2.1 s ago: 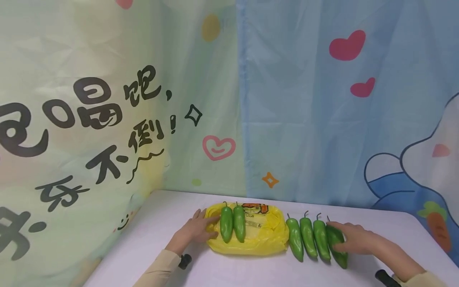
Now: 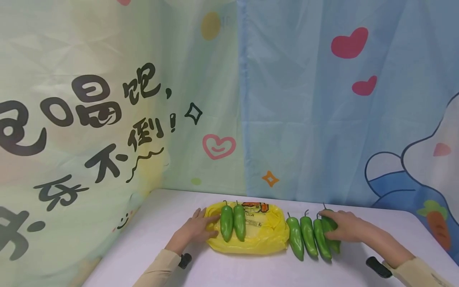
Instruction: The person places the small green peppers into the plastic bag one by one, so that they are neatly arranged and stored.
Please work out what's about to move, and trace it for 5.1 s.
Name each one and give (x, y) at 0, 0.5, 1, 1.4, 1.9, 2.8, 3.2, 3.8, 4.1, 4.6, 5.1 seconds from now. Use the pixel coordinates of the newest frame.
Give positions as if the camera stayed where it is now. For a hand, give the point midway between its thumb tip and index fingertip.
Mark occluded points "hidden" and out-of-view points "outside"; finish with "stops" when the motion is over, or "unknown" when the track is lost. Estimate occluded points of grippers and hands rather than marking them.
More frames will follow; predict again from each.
small green pepper: (331, 231) (322, 228) (314, 226) (303, 222) (290, 220) (266, 220) (259, 221) (252, 222) stops
right hand: (324, 222) (315, 220) (308, 218) (298, 215) (285, 213) (261, 212) (255, 213) (251, 213) stops

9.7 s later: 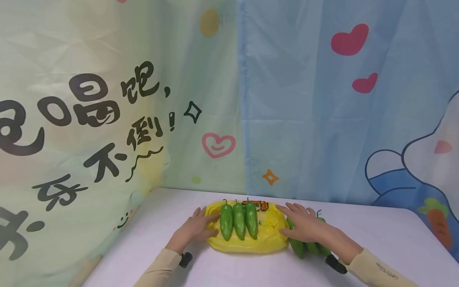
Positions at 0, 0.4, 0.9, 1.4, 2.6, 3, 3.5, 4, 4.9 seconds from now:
small green pepper: (322, 237) (322, 237) (322, 237) (322, 237) (322, 237) (321, 237) (320, 236) (319, 236) (312, 226)
right hand: (282, 217) (287, 218) (294, 220) (303, 221) (317, 230) unknown

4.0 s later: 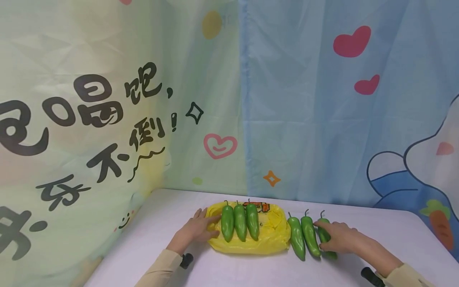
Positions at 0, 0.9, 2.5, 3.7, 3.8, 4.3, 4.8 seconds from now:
small green pepper: (326, 238) (321, 229) (294, 218) (275, 214) (274, 214) (268, 215) (265, 217)
right hand: (319, 234) (314, 226) (289, 215) (271, 212) (269, 211) (263, 212) (262, 213)

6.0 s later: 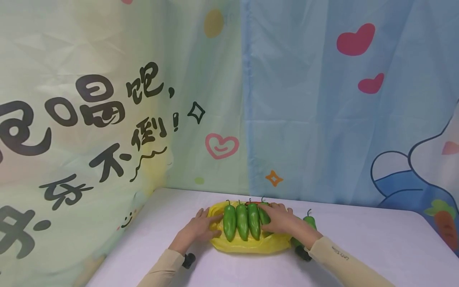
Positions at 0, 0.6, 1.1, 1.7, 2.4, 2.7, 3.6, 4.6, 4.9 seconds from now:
small green pepper: (310, 224) (310, 224) (310, 224) (310, 224) (310, 224) (310, 224) (317, 238) (314, 233) (313, 231)
right hand: (264, 214) (268, 213) (273, 215) (286, 216) (301, 221) (305, 226) (308, 232) (308, 228) (307, 224)

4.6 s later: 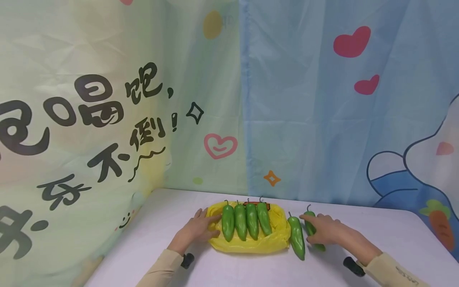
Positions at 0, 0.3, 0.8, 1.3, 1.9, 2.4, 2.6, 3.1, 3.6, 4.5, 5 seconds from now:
small green pepper: (312, 230) (311, 228) (305, 222) (296, 219) (283, 216) (269, 215) (263, 215) (252, 215) (247, 213) (243, 213) (243, 212)
right hand: (306, 227) (305, 224) (300, 219) (292, 217) (279, 215) (267, 213) (261, 213) (253, 213) (247, 213) (244, 213) (243, 211)

